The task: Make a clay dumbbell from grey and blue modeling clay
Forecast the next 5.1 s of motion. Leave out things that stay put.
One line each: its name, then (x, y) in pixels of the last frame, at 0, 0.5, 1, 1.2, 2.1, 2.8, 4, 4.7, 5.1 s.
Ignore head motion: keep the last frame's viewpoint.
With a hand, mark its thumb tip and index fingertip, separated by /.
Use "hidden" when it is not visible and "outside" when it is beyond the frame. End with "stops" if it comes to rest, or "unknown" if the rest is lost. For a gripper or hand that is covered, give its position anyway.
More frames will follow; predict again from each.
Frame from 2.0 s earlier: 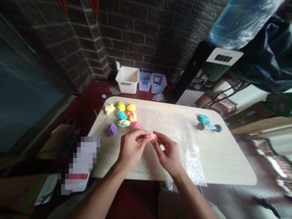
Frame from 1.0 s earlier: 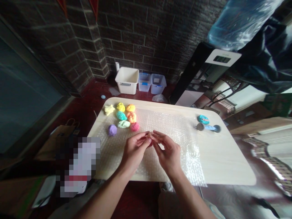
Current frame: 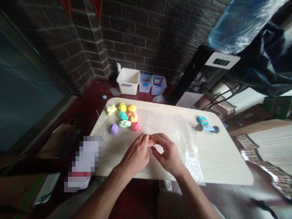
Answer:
pink clay piece: (151, 142) (149, 146) (145, 152) (148, 147) hidden (160, 136) (166, 140) (166, 137) (166, 137)
left hand: (144, 146)/(153, 144) (148, 135)/(140, 153) (152, 129)/(153, 137) (152, 127)/(150, 141) (148, 116)/(146, 133) (162, 126)/(162, 128) (161, 143)/(165, 144) (165, 139)/(167, 142) (164, 140)/(167, 141)
right hand: (155, 148)/(149, 139) (175, 137)/(176, 133) (164, 141)/(161, 140) (161, 137)/(158, 137) (167, 136)/(156, 142) (158, 139)/(158, 144) (170, 135)/(168, 138) (172, 134)/(168, 138) (167, 137)/(166, 135)

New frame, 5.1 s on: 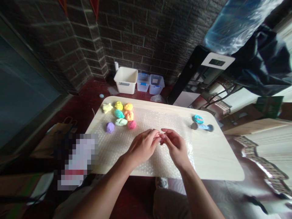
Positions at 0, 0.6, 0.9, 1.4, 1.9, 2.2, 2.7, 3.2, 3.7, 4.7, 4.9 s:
pink clay piece: (161, 134) (159, 137) (159, 138) (159, 139) (158, 140) (159, 139) (160, 139) (160, 138) (160, 138) (159, 141) (160, 141)
left hand: (159, 137)/(162, 139) (159, 139)/(159, 145) (161, 139)/(161, 147) (157, 140)/(158, 147) (157, 141)/(156, 146) (158, 141)/(158, 144) (160, 140)/(158, 144) (158, 139)/(158, 143) (159, 141)/(159, 144) (159, 142)/(160, 143) (160, 142)/(160, 145)
right hand: (161, 135)/(160, 133) (161, 138)/(159, 137) (162, 138)/(160, 136) (161, 138)/(159, 141) (160, 138)/(158, 142) (161, 138)/(158, 140) (163, 138)/(159, 139) (164, 137)/(161, 139) (165, 137)/(162, 138) (164, 137)/(161, 140) (163, 139)/(160, 142)

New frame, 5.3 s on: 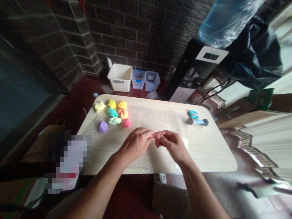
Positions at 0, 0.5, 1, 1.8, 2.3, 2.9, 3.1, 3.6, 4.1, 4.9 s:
left hand: (153, 138)/(155, 140) (154, 137)/(156, 137) (155, 137)/(156, 139) (158, 137)/(162, 138) (159, 136)/(163, 137) (154, 139)/(158, 133) (154, 140)/(157, 134) (154, 141)/(158, 130) (154, 140)/(156, 143) (155, 142)/(156, 145)
right hand: (156, 136)/(155, 136) (159, 134)/(158, 136) (159, 135)/(158, 136) (162, 138)/(162, 139) (164, 130)/(158, 140) (157, 135)/(155, 138) (156, 135)/(155, 138) (156, 135)/(155, 139) (155, 139)/(156, 139) (156, 141)/(154, 140)

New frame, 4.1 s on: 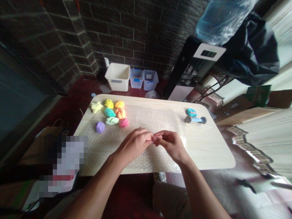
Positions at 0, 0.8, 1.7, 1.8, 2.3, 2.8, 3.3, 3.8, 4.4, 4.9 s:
left hand: (152, 139)/(154, 142) (152, 141)/(154, 144) (154, 140)/(158, 139) (154, 139)/(158, 139) (154, 139)/(157, 139) (153, 139)/(156, 140) (154, 141)/(157, 136) (154, 142)/(155, 142) stops

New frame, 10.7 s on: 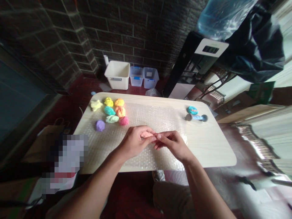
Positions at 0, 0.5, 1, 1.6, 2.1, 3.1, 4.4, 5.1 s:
pink clay piece: (147, 134) (149, 136) (149, 135) (148, 135) (148, 135) (152, 140) (133, 139) (141, 136)
left hand: (157, 138)/(157, 137) (155, 139)/(157, 137) (154, 139)/(156, 137) (157, 139)/(155, 140) (155, 139)/(155, 140) (154, 144)/(157, 144) (139, 141)/(141, 141) (145, 140)/(146, 134)
right hand: (157, 136)/(153, 141) (157, 138)/(154, 138) (157, 139)/(155, 138) (156, 140)/(154, 141) (157, 140)/(154, 138) (156, 147)/(155, 151) (136, 145)/(136, 145) (146, 142)/(143, 145)

